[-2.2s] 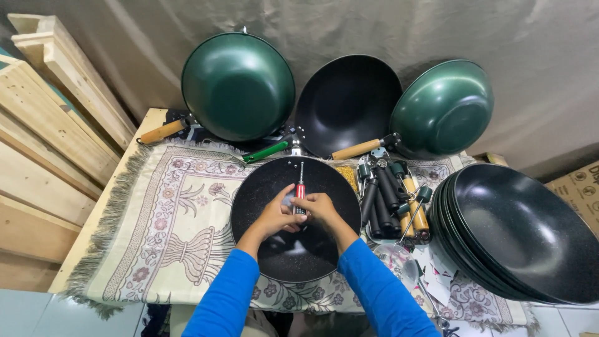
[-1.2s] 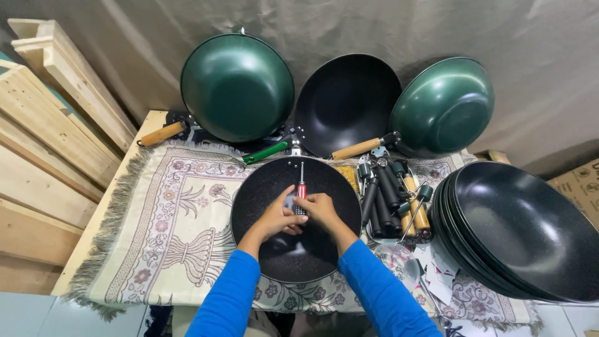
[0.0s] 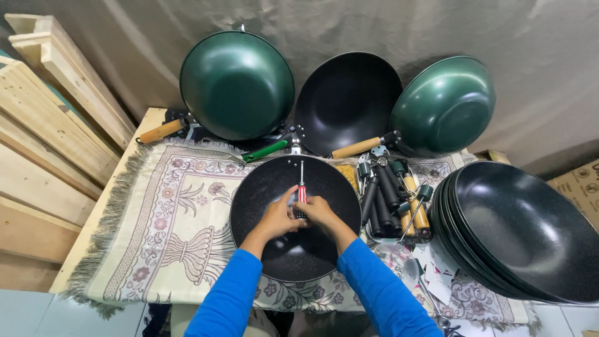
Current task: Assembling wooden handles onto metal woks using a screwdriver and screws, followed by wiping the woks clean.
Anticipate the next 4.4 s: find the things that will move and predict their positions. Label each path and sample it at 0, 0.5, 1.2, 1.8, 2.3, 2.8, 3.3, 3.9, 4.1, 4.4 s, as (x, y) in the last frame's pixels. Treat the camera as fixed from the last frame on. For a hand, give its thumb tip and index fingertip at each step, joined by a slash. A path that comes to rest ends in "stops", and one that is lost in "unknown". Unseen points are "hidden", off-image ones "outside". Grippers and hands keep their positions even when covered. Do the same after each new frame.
right hand: (289, 206)/(296, 210) (292, 202)/(297, 208) (290, 203)/(298, 207) (290, 202)/(294, 206) (290, 204)/(293, 198) (290, 205)/(293, 202) (292, 206)/(296, 200) (293, 205)/(297, 202) (293, 206)/(296, 202) (294, 201)/(299, 199)

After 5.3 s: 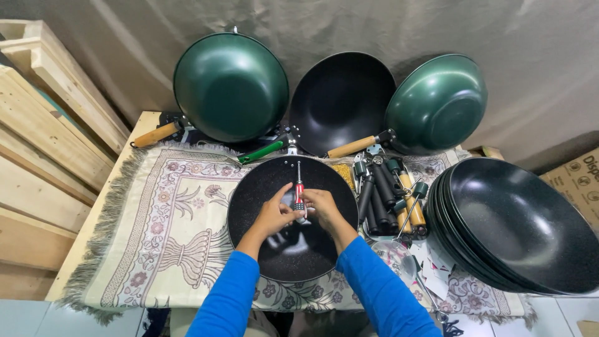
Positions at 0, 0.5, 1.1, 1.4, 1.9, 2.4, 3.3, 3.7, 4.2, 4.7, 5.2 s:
black speckled wok: (292, 219) (292, 219) (292, 219) (292, 219) (294, 215) (288, 217) (285, 219) (276, 222) (269, 234) stops
red-handled screwdriver: (299, 192) (297, 198) (360, 175) (392, 180) (388, 186) (370, 182) (346, 171) (346, 177) (350, 183) stops
left hand: (303, 214)/(291, 185) (306, 227)/(292, 191) (362, 212)/(350, 165) (385, 210)/(377, 171) (368, 217)/(361, 181) (350, 253)/(362, 218) (341, 183)/(330, 166) (339, 195)/(331, 178) (336, 216)/(330, 196) (337, 207)/(336, 194) (366, 215)/(367, 196)
right hand: (298, 195)/(299, 192) (293, 206)/(297, 201) (349, 186)/(355, 177) (377, 189)/(387, 180) (376, 195)/(383, 188) (360, 189)/(367, 185) (342, 177)/(352, 176) (346, 179)/(350, 176) (343, 190)/(342, 190) (338, 196)/(340, 193) (376, 203)/(377, 194)

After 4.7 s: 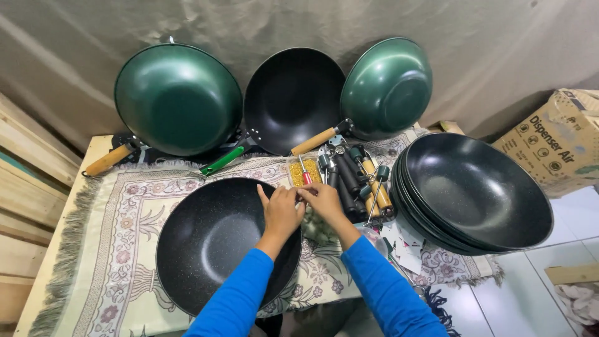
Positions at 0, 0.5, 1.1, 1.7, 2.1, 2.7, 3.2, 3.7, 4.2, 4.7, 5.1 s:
black wok handle: (331, 187) (331, 187) (330, 182) (318, 185) (302, 198) (307, 189) (315, 191) (311, 197) (305, 195) (316, 183) (341, 181)
left hand: (301, 203)/(297, 191) (329, 206)/(327, 187) (329, 196)/(324, 176) (315, 205)/(303, 183) (307, 201)/(300, 187) (314, 204)/(303, 189) (317, 204)/(303, 189) (313, 207)/(308, 192) (312, 202)/(300, 184) (307, 187)/(304, 170) (302, 214)/(298, 195)
right hand: (300, 192)/(302, 189) (338, 192)/(337, 184) (332, 185)/(338, 184) (319, 178)/(320, 171) (293, 206)/(297, 187) (302, 197)/(310, 174) (321, 178)/(324, 175) (314, 183)/(310, 178) (314, 186)/(308, 176) (317, 199)/(319, 183) (323, 188)/(334, 180)

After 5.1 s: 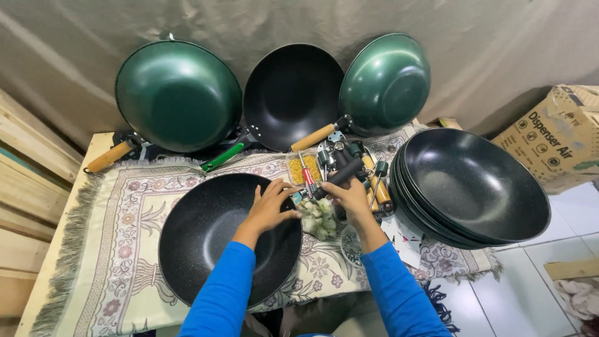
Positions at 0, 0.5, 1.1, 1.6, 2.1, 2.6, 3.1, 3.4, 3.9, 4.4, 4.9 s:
black speckled wok: (230, 242) (223, 262) stops
black wok handle: (340, 177) (325, 180) (315, 172) (306, 172) (305, 175) (304, 175) (300, 174) (300, 174) (297, 176) (303, 175) (303, 175)
left hand: (302, 211)/(298, 191) (291, 218)/(278, 197) (295, 202)/(285, 194) (291, 201)/(285, 194) (289, 202)/(284, 194) (290, 201)/(284, 193) (292, 201)/(282, 192) (291, 200)/(283, 192) (288, 195)/(278, 186) (339, 185)/(322, 178) (329, 180)/(319, 176)
right hand: (323, 185)/(333, 177) (321, 178)/(328, 180) (303, 171)/(317, 176) (297, 170)/(308, 177) (299, 172)/(307, 182) (295, 173)/(304, 181) (285, 183)/(293, 190) (284, 186)/(289, 198) (298, 203)/(300, 203) (322, 190)/(327, 190) (322, 186)/(325, 188)

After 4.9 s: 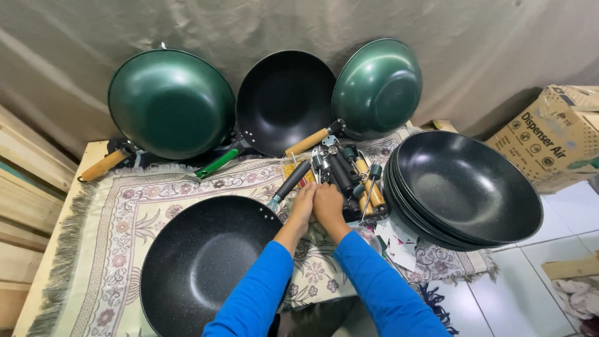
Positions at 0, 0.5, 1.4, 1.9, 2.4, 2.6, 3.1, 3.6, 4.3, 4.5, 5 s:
black speckled wok: (217, 271) (217, 271) (217, 271) (217, 271) (217, 271) (217, 271) (217, 271) (216, 274) (209, 303) stops
black wok handle: (293, 180) (293, 180) (293, 180) (293, 180) (293, 180) (293, 180) (293, 180) (291, 182) (272, 200) stops
long bolt with dark green end cap: hidden hidden (312, 165) (287, 173) (296, 194) (299, 195) (299, 194) (326, 184) (334, 166) (328, 159) (305, 162)
left hand: (322, 185)/(313, 181) (314, 182)/(310, 177) (312, 170)/(313, 158) (292, 169)/(293, 165) (306, 191)/(301, 191) (306, 191)/(302, 191) (310, 191)/(287, 165) (299, 198)/(281, 188) (280, 211)/(267, 221) stops
right hand: (317, 191)/(319, 193) (315, 199)/(315, 202) (310, 195)/(310, 196) (319, 181)/(315, 180) (326, 177)/(321, 178) (322, 180)/(316, 176) (323, 180)/(322, 174) (351, 171)/(352, 170) (348, 152)/(368, 150) (336, 143)/(356, 138) (304, 146)/(319, 139)

